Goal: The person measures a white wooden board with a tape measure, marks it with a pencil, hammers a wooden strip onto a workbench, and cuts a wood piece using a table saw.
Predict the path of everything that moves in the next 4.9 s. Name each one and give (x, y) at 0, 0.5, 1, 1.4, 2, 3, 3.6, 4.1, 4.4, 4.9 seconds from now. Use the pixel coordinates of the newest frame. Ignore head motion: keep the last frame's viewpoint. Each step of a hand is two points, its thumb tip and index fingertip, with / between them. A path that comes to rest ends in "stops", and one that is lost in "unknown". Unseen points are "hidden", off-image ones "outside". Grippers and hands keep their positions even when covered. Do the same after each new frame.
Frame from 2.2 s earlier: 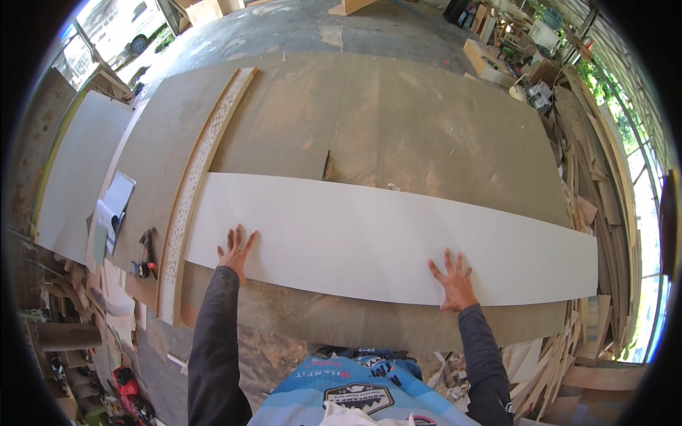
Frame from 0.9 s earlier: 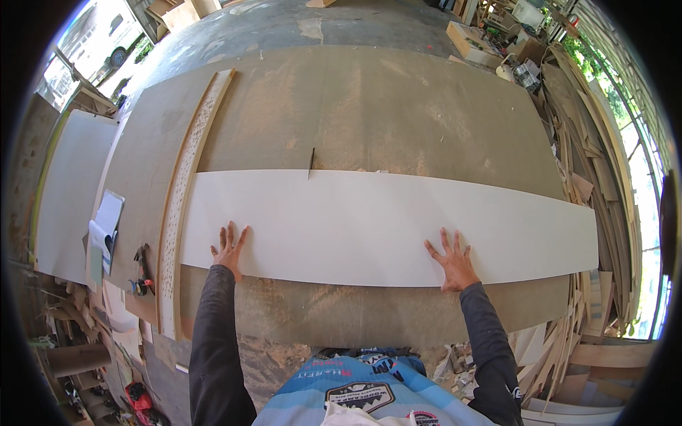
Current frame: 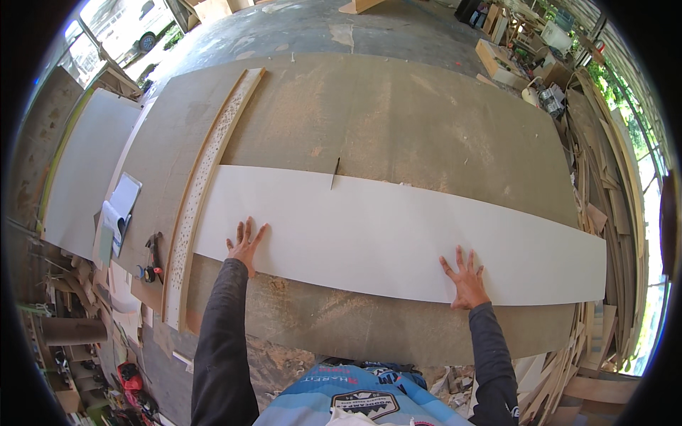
long white board: (416, 243) (417, 241) (418, 239) (417, 237) (416, 233) (418, 225) (420, 223) (419, 221) (421, 215) (422, 210)
left hand: (247, 274)/(265, 224) (246, 271)/(265, 222) (246, 268)/(264, 220) (247, 266)/(265, 217) (247, 262)/(265, 214) (248, 255)/(267, 208) (249, 253)/(268, 205) (250, 250)/(268, 200) (249, 246)/(268, 198) (251, 242)/(270, 193)

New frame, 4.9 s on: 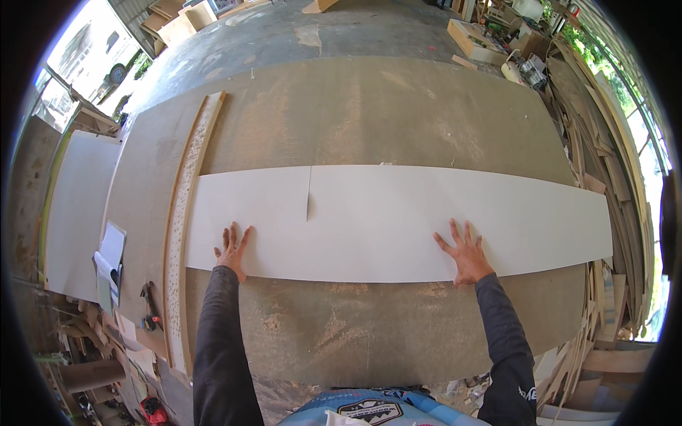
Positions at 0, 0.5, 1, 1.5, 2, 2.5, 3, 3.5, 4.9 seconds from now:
long white board: (409, 224) (411, 220) (410, 216) (409, 212) (407, 207) (408, 203) (407, 200) (409, 197) (429, 189)

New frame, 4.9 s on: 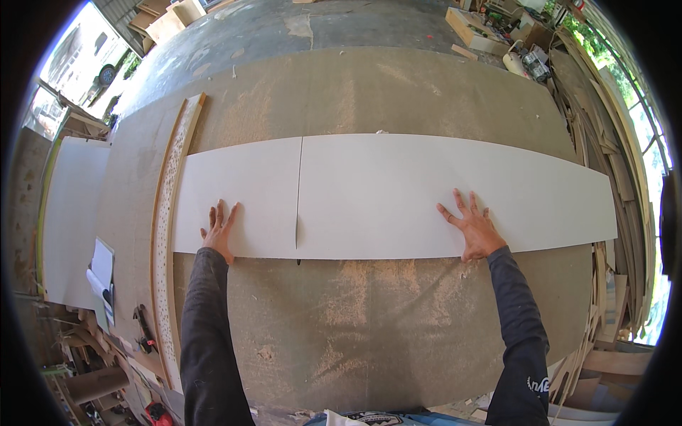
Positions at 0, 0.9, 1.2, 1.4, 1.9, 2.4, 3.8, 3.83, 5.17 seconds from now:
long white board: (432, 197) (453, 190) (473, 193) (471, 192) (483, 183) (496, 172) stops
short white board piece: hidden (235, 184) (240, 156) (243, 150) (242, 153) (242, 153) (232, 157) (247, 142) outside
right hand: (467, 265)/(439, 207) (471, 256)/(448, 201) (488, 253)/(472, 200) (492, 252)/(475, 201) (473, 241)/(469, 200) (539, 337)/(549, 339) (320, 127)/(331, 123) (319, 125)/(330, 122) outside

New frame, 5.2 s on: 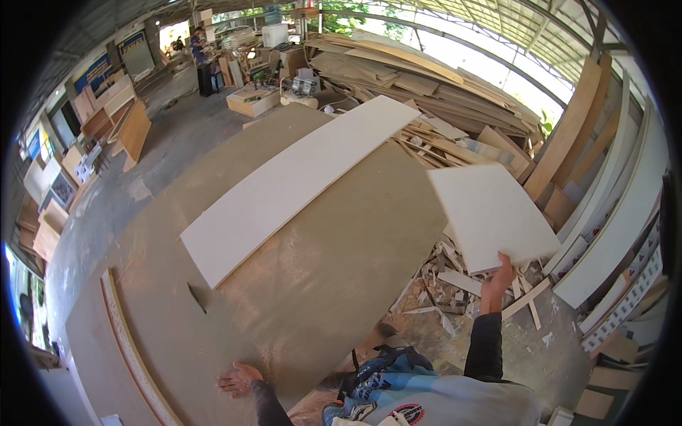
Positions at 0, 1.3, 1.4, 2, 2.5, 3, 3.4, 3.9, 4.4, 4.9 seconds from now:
short white board piece: (491, 215) (429, 306) (428, 307) (382, 358) outside outside outside outside outside outside
left hand: (233, 366)/(216, 378) (352, 294)/(330, 283) (353, 298)/(331, 288) outside outside outside outside outside outside outside
right hand: (499, 254)/(502, 249) (446, 311)/(448, 309) (447, 308)/(449, 305) (390, 329)/(386, 324) (305, 420)/(301, 415) outside outside outside outside outside

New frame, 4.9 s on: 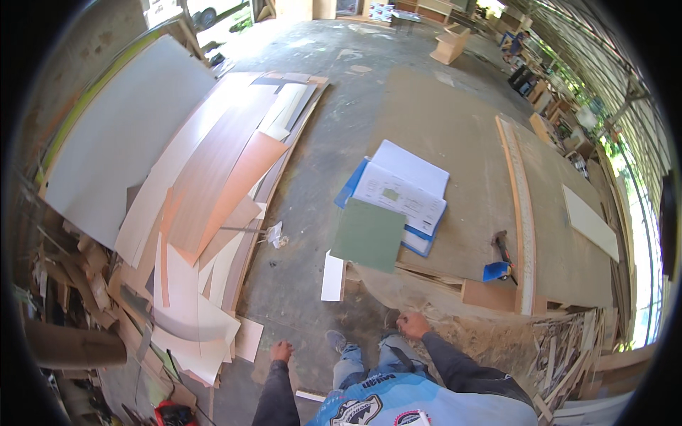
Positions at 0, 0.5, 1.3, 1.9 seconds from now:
left hand: (286, 340)/(288, 339) (304, 311)/(304, 311) (392, 319)/(384, 316) (419, 415)/(417, 416)
right hand: (399, 321)/(400, 321) (483, 295)/(482, 294) (551, 303)/(551, 303) (564, 268)/(566, 267)

